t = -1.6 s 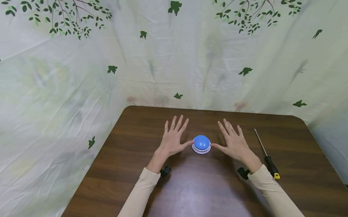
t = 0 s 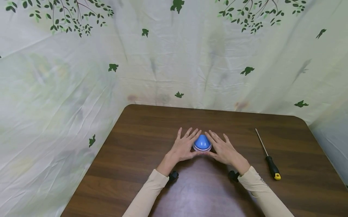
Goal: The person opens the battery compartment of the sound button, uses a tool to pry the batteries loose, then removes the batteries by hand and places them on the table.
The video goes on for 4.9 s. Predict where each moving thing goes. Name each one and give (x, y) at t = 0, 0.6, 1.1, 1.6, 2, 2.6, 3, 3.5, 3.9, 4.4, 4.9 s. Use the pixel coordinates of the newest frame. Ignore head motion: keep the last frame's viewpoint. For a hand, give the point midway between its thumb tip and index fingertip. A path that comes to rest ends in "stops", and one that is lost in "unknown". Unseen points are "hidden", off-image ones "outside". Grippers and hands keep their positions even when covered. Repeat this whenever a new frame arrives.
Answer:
round blue and white sound button: (202, 143) (202, 143) (202, 143) (202, 142) (204, 136) (205, 133) (204, 132) (204, 132) (205, 138) stops
left hand: (197, 141) (197, 142) (196, 141) (196, 140) (198, 134) (198, 134) (197, 131) (197, 129) (197, 130) (196, 131) (197, 137)

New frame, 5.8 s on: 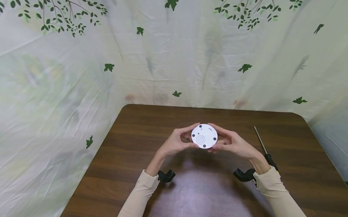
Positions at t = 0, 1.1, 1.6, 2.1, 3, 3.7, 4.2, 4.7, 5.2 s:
round blue and white sound button: (204, 136) (204, 132) (206, 138) (207, 133) (207, 138) (206, 141) stops
small white battery cover: (209, 131) (209, 129) (212, 136) (213, 134) (211, 142) (207, 146) stops
left hand: (194, 136) (196, 133) (198, 136) (198, 133) (197, 137) (198, 140) stops
right hand: (206, 136) (205, 134) (205, 139) (205, 135) (204, 139) (203, 143) stops

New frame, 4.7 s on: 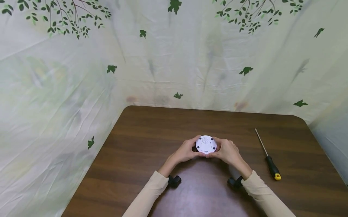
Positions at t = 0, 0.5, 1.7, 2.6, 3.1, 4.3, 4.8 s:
small white battery cover: (206, 149) (206, 148) (205, 147) (204, 146) (204, 147) (204, 147) (214, 138)
right hand: (203, 147) (204, 146) (203, 146) (201, 146) (200, 147) (201, 148) (210, 139)

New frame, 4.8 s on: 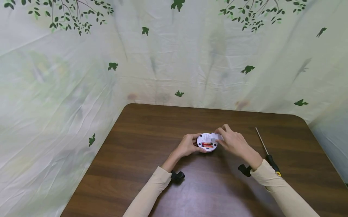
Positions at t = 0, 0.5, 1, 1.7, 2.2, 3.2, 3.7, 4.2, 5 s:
small white battery cover: (215, 136) (243, 124) (252, 124) (250, 127) stops
screwdriver with black and yellow handle: (269, 157) (269, 157) (269, 157) (269, 157) (269, 157) (269, 157) (274, 156) (276, 157) (280, 144)
right hand: (211, 137) (237, 125) (245, 126) (244, 131) (246, 131) (266, 146) (267, 160) (270, 161) (272, 148)

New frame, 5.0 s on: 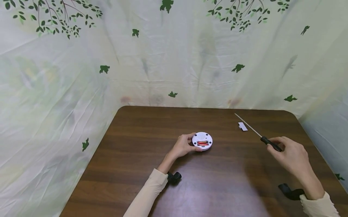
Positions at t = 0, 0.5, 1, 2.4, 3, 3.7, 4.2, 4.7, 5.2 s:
screwdriver with black and yellow handle: (263, 139) (245, 135) (240, 134) (230, 127) (240, 133) (245, 143) (246, 140) (243, 140) (237, 136)
right hand: (263, 144) (248, 137) (244, 135) (233, 127) (240, 131) (246, 143) (248, 139) (245, 139) (240, 135)

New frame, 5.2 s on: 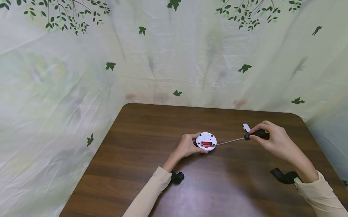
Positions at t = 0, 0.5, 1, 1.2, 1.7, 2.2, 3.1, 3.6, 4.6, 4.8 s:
screwdriver with black and yellow handle: (246, 137) (247, 137) (251, 144) (252, 146) (247, 139) (243, 135) (251, 146) (251, 150) stops
right hand: (245, 137) (245, 136) (251, 143) (251, 145) (247, 140) (242, 135) (251, 146) (250, 149) stops

